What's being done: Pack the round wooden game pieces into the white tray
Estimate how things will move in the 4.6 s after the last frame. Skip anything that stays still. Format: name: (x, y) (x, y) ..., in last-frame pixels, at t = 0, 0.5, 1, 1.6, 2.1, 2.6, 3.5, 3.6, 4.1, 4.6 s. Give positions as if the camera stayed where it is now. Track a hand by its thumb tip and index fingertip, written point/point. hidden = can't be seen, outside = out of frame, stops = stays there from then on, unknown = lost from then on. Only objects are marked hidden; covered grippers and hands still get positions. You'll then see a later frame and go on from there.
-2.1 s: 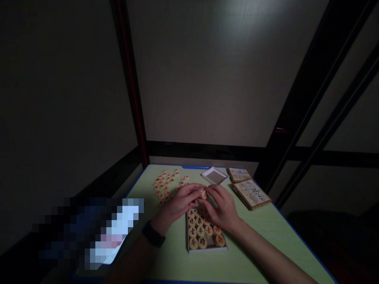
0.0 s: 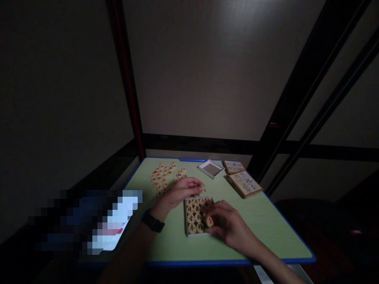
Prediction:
round wooden game piece: (203, 189) (203, 190) (206, 197) (208, 224) (207, 227) hidden hidden hidden hidden hidden
left hand: (205, 191)/(203, 188) (206, 191)/(203, 188) (206, 202)/(206, 192) (199, 181)/(197, 182) (201, 186)/(195, 192) (199, 188)/(196, 194) stops
right hand: (206, 230)/(207, 223) (207, 238)/(207, 226) (205, 203)/(201, 195) (206, 232)/(203, 223) (207, 233)/(204, 230) (209, 233)/(208, 229) (211, 237)/(205, 224) (212, 236)/(206, 222) (211, 237)/(208, 217) (214, 234)/(208, 220)

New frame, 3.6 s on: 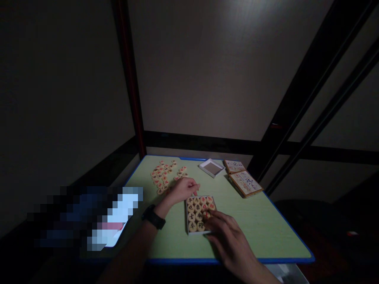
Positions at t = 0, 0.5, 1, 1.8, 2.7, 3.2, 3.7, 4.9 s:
large printed box lid: (245, 183) (245, 183) (245, 183) (243, 182) (207, 212) (205, 214) (206, 216) (210, 213)
right hand: (213, 234)/(207, 220) (212, 235)/(209, 215) (215, 232)/(209, 218) (235, 187)/(238, 174) (211, 235)/(187, 204) (213, 234)/(202, 199) (210, 210)/(205, 190) (214, 185)/(214, 179)

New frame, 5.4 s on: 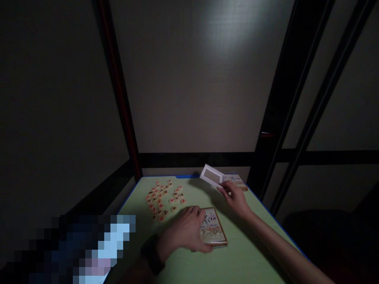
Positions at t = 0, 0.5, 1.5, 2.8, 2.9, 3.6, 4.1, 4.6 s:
large printed box lid: (210, 227) (210, 210) (208, 186) stops
small white tray: (213, 177) (223, 203) (204, 232) (201, 234) (201, 234) (193, 234) stops
small printed box lid: (235, 181) (235, 181) (235, 181) (231, 193) stops
right hand: (219, 188)/(219, 190) (239, 221)/(237, 222) (220, 253)/(221, 257) (226, 203)/(225, 193) (225, 203)/(225, 193) (203, 213)/(200, 207) (190, 190)/(186, 187) (175, 188)/(170, 190)

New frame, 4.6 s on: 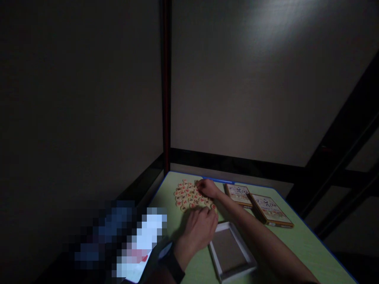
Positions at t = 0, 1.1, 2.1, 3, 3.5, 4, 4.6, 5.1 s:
left hand: (214, 217)/(213, 219) (210, 214)/(208, 219) (185, 206)/(188, 206) (192, 207)/(193, 205) (197, 210)/(198, 209) (202, 214)/(204, 216) stops
right hand: (202, 190)/(196, 190) (212, 207)/(203, 196) (210, 205)/(203, 196) (209, 208)/(203, 196) (209, 205)/(203, 195) (212, 205)/(203, 195) (212, 205)/(203, 195) (214, 204)/(207, 196)

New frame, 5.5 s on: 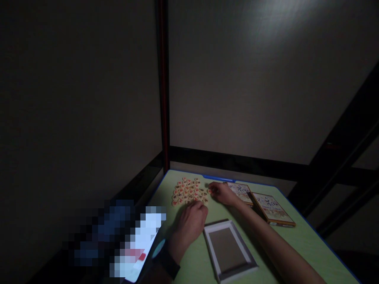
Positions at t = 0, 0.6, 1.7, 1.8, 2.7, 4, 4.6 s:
left hand: (204, 211)/(205, 217) (202, 215)/(207, 218) (207, 212)/(209, 219) (208, 212)/(210, 219) (201, 214)/(202, 217) (214, 232)/(217, 226) (212, 233)/(221, 228)
right hand: (214, 195)/(207, 189) (210, 190)/(203, 190) (207, 190)/(200, 190) (209, 190)/(202, 189) (210, 191)/(203, 191) (196, 184)/(195, 184) (194, 184)/(195, 183)

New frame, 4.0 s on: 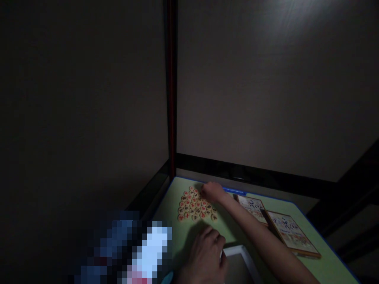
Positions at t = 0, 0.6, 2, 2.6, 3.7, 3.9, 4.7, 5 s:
left hand: (223, 256)/(226, 248) (220, 257)/(230, 252) (226, 247)/(226, 252) (227, 248)/(226, 253) (227, 247)/(230, 244) (221, 239)/(222, 243) (221, 251)/(227, 244) (236, 270)/(230, 247)

